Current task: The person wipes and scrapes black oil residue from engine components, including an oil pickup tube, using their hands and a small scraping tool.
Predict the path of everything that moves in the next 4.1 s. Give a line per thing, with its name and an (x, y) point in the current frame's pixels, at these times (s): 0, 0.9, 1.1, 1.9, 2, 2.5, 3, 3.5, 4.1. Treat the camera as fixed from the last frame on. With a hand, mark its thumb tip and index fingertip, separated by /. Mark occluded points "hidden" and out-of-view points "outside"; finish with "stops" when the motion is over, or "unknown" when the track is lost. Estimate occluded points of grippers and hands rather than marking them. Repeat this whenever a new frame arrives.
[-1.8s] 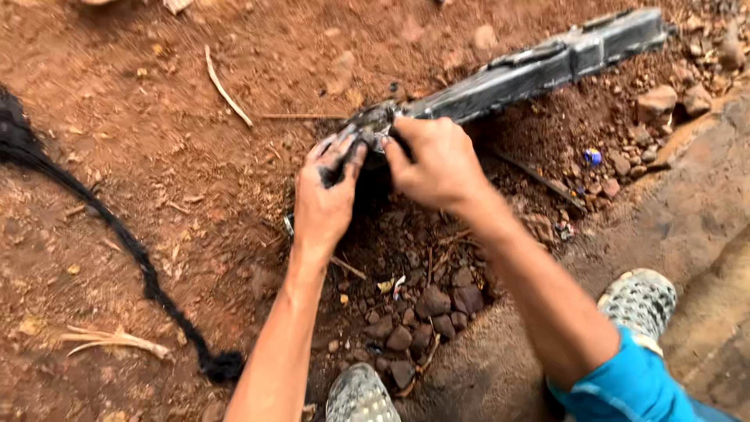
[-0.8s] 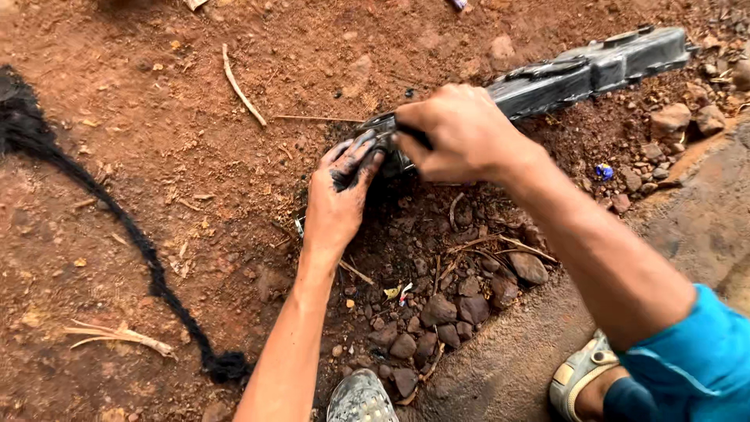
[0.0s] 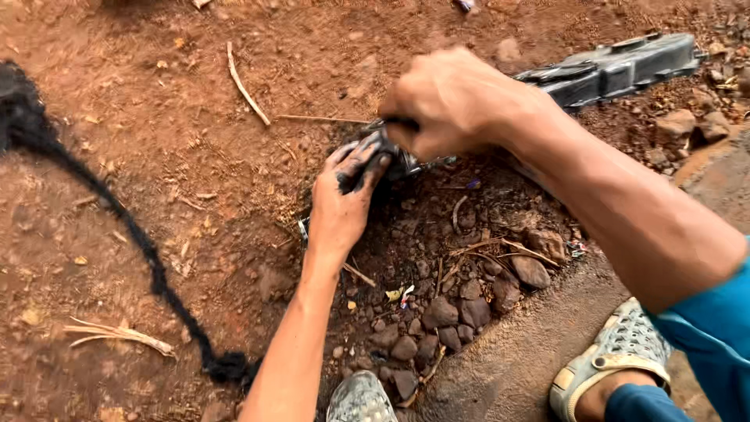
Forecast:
metal engine cover with oil pickup tube: (537, 84) (516, 98) (514, 95) (503, 93) (501, 88) (508, 90) (488, 105) (492, 102) (485, 98)
small flat black scraper: (401, 124) (423, 123) (422, 121) (418, 112) (419, 116) (427, 138) (436, 163) stops
right hand: (414, 127)/(424, 131) (416, 134)/(430, 132) (416, 128)/(417, 132) (416, 122)/(427, 132) (420, 137)/(437, 152) (428, 129)/(428, 143) (418, 168)/(424, 158) (419, 175)/(423, 159) (419, 171)/(417, 156)

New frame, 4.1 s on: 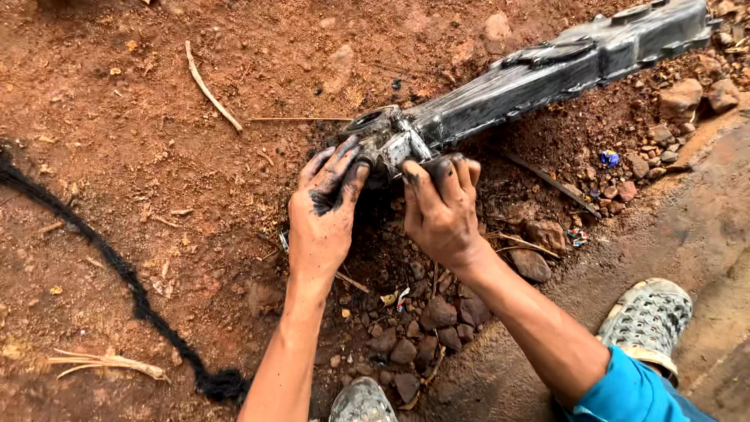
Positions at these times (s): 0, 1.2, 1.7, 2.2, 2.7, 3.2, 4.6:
small flat black scraper: (431, 168) (416, 170) (440, 195) (439, 174) stops
left hand: (363, 174)/(354, 147) (367, 175)/(356, 151) (374, 170)/(361, 145) (399, 199)/(359, 142) (397, 193)/(359, 143) (397, 191)/(361, 143) (400, 187)/(365, 141)
right hand: (410, 180)/(408, 165) (418, 177)/(432, 193) (423, 204)/(422, 200) (420, 176)/(411, 187) (423, 171)/(419, 179) (416, 179)/(412, 180) (420, 179)/(419, 187)

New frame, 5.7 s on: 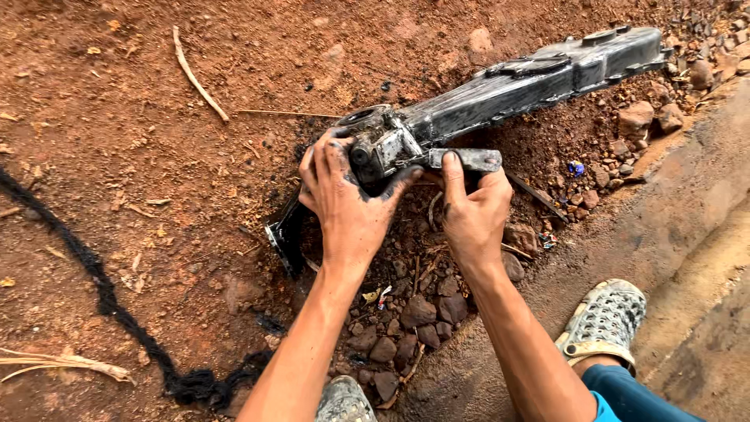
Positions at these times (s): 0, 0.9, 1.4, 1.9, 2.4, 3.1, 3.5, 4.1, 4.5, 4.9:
metal engine cover with oil pickup tube: (466, 105) (471, 103) (474, 102) (474, 99) (471, 99) (480, 100) (492, 99) (503, 96) (480, 94) (491, 89)
small flat black scraper: (464, 159) (462, 148) (459, 140) (458, 152) (451, 161) (432, 166) (394, 207) (431, 158) (422, 160) (434, 144)
left hand: (421, 177)/(348, 138) (416, 172)/(340, 132) (419, 174)/(347, 138) (409, 175)/(346, 136) (398, 176)/(353, 132) (389, 183)/(353, 129) (370, 186)/(372, 149) (359, 178)/(368, 169) (370, 168)/(366, 127) (374, 164)/(372, 126)
right hand: (450, 157)/(446, 166) (444, 155)/(445, 170) (448, 143)/(445, 146) (439, 162)/(435, 165) (438, 163)/(443, 163) (413, 167)/(417, 168) (376, 208)/(381, 206) (411, 162)/(412, 168) (406, 165)/(414, 159) (417, 146)/(414, 143)

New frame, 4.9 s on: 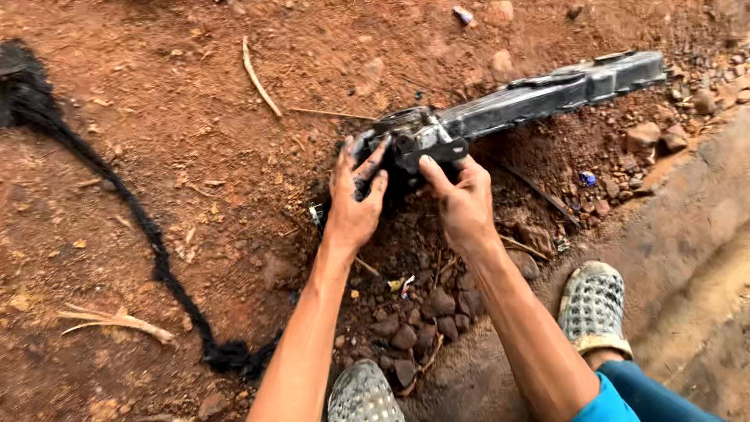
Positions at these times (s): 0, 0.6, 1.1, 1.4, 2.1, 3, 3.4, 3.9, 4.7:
small flat black scraper: (436, 154) (407, 168) (401, 164) (403, 167) (406, 164) (419, 141) (414, 162) stops
left hand: (384, 173)/(384, 141) (382, 171)/(381, 140) (381, 173)/(384, 137) (379, 173)/(384, 134) (382, 172)/(385, 137) (387, 165)/(388, 134) (392, 166)/(385, 134) stops
right hand: (422, 155)/(419, 152) (413, 182)/(415, 185) (417, 176)/(425, 191) (423, 178)/(431, 193) (413, 164)/(416, 172) (425, 160)/(437, 174) (427, 188)/(425, 155) (410, 183)/(424, 180) (414, 183)/(428, 177)

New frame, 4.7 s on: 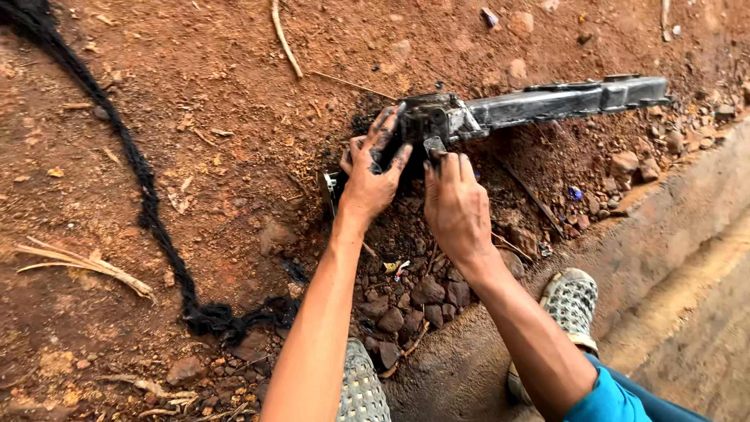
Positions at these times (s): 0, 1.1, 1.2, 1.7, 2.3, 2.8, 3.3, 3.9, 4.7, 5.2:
metal engine cover with oil pickup tube: (499, 110) (503, 110) (502, 115) (501, 113) (500, 108) (497, 112) (490, 109) (511, 113) (468, 147) (475, 133)
small flat black scraper: (435, 150) (423, 143) (425, 140) (423, 133) (423, 129) (438, 115) (439, 118) (577, 125) (599, 152) (591, 170)
left hand: (412, 152)/(400, 113) (411, 154)/(393, 117) (417, 156)/(397, 115) (413, 153)/(395, 124) (411, 148)/(395, 114) (410, 152)/(395, 112) (405, 148)/(388, 117) (418, 154)/(404, 117) (347, 128)/(288, 150) (411, 121)/(369, 136)
right hand: (432, 171)/(442, 168) (421, 164)/(431, 153) (418, 162)/(432, 150) (417, 152)/(432, 146) (419, 148)/(430, 149) (435, 114)/(447, 117) (433, 123)/(450, 127) (553, 139)/(552, 144) (586, 158)/(583, 153) (592, 169)/(580, 164)

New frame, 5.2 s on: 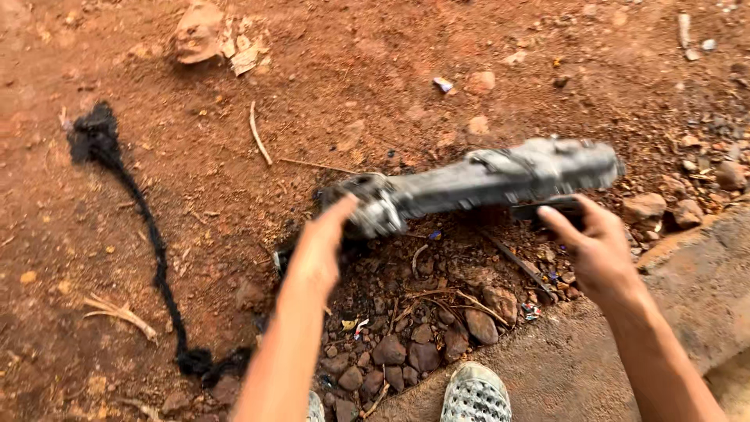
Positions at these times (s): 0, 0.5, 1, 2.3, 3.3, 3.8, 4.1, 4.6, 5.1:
metal engine cover with oil pickup tube: (434, 191) (452, 188) (655, 114) (507, 146) (521, 185) (531, 183) (538, 177) (535, 186) (527, 185)
small flat black scraper: (548, 212) (553, 176) (722, 193) (674, 43) (659, 107) (695, 111) (640, 145) (613, 208) (676, 112)
left hand: (355, 194)/(342, 209) (365, 184)/(379, 204) outside/(717, 7) (519, 232)/(451, 198) (520, 267)/(490, 218) (518, 268)/(503, 217) (513, 279)/(505, 235) (520, 281)/(506, 237) (518, 290)/(496, 243)
right hand: (544, 212)/(539, 207) (549, 180)/(544, 167) (728, 187)/(714, 183) (672, 36)/(644, 38) (621, 134)/(625, 159) (669, 127)/(669, 139) (609, 156)/(611, 178) (583, 233)/(584, 241) (652, 130)/(658, 152)

